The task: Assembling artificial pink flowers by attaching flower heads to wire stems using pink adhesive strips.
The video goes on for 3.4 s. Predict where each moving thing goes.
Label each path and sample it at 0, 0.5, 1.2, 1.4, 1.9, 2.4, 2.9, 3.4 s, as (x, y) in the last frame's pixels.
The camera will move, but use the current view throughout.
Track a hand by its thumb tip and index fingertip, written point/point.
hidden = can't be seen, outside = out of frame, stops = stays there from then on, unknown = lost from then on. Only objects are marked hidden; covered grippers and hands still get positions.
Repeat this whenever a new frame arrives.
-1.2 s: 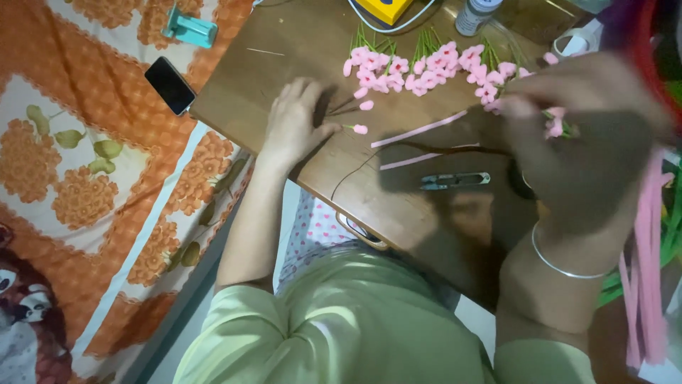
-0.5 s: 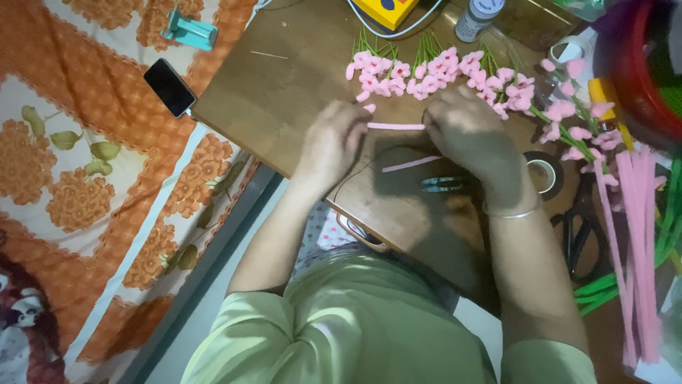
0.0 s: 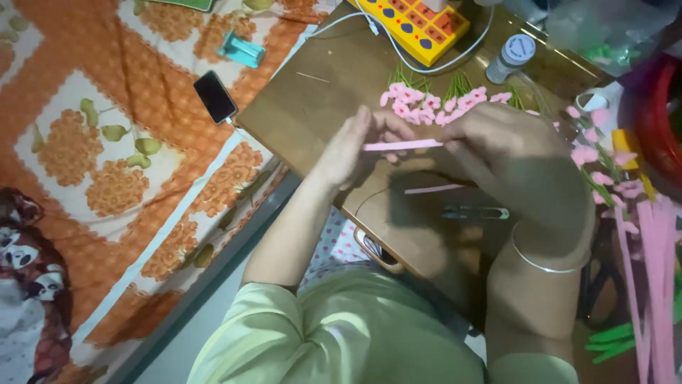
short pink pipe cleaner: (405, 145) (424, 142) (427, 142) (438, 133) (442, 69) (429, 72) (405, 74) (384, 107)
left hand: (367, 107)/(411, 138) (383, 120)/(423, 149) (400, 137)/(423, 161) (408, 144)/(424, 170) (403, 123)/(421, 142) (402, 130)/(417, 156) (410, 130)/(422, 162) (402, 128)/(417, 159)
right hand: (449, 138)/(451, 145) (456, 143)/(460, 144) (455, 142)/(453, 149) (459, 127)/(452, 118) (415, 111)/(420, 101) (418, 118)/(423, 106) (417, 122)/(422, 106) (406, 136)/(406, 130)

